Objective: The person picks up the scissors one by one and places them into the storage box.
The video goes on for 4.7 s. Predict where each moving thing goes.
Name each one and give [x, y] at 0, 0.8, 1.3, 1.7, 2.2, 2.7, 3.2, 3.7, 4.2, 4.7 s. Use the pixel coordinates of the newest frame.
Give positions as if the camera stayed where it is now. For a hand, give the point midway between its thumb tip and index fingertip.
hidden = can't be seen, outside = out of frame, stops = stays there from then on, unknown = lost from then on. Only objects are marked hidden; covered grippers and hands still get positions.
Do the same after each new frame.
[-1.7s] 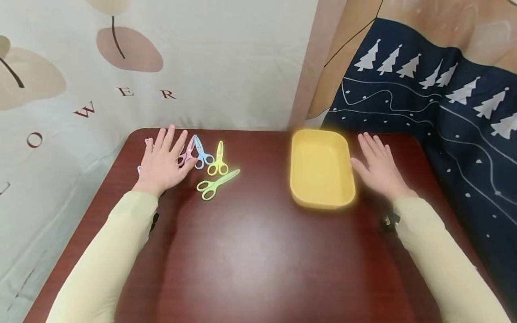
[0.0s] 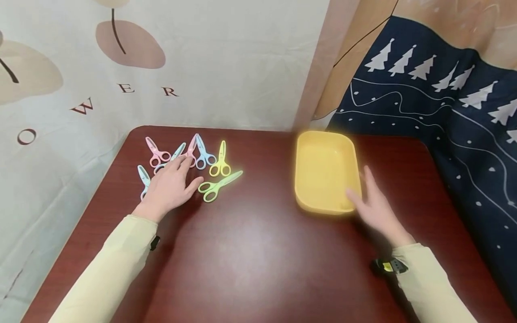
left hand: [189, 167] [198, 184] [200, 190] [200, 193] [200, 192] [198, 187] [199, 191] [200, 183] [201, 179] [204, 179]
right hand: [352, 177] [347, 188] stops

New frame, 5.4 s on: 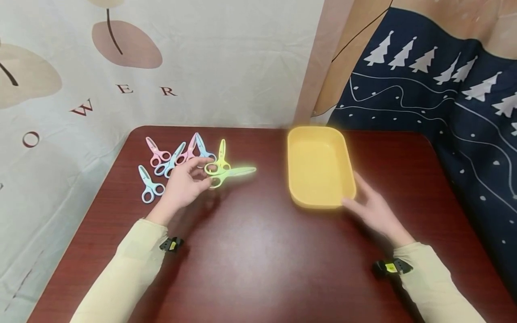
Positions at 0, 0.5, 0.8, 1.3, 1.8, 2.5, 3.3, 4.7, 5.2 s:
green plastic scissors: [227, 173] [235, 169] [240, 167] [253, 167] [271, 167] [279, 167] [292, 170] [316, 180] [319, 185]
left hand: [207, 171] [214, 168] [220, 167] [235, 165] [253, 165] [260, 164] [275, 165] [299, 173] [304, 178]

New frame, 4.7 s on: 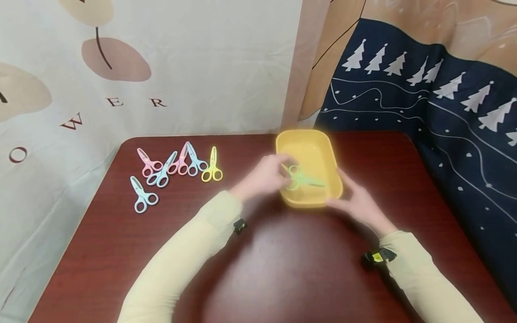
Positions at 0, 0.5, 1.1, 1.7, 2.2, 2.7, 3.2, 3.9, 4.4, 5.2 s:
green plastic scissors: [303, 179] [307, 184] [307, 190] [307, 193] [307, 194] [305, 193] stops
left hand: [287, 174] [292, 179] [294, 186] [292, 187] [288, 189] [289, 187] [285, 177] [260, 167] [235, 163] [207, 164]

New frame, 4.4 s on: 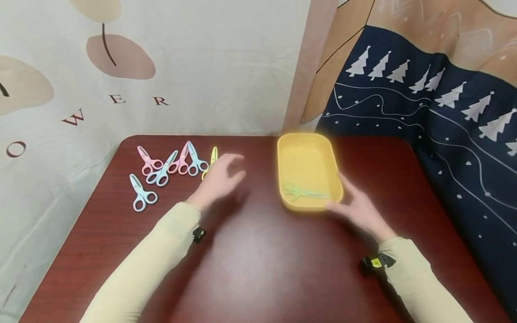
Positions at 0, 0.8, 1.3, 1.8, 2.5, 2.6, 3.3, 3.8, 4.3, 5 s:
yellow plastic scissors: [212, 161] [212, 161] [212, 161] [214, 165] [216, 165] [215, 165] [217, 167] [217, 165] [220, 165] [223, 166]
left hand: [236, 164] [208, 164] [204, 167] [204, 170] [205, 173] [205, 174] [206, 176] [208, 176] stops

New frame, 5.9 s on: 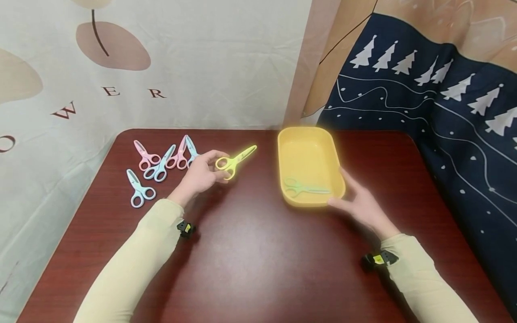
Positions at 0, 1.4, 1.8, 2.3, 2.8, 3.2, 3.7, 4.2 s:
yellow plastic scissors: [235, 161] [264, 160] [273, 159] [284, 160] [293, 161] [298, 161] [306, 161] [311, 164]
left hand: [222, 167] [251, 162] [260, 161] [270, 162] [278, 163] [283, 160] [290, 161] [296, 163]

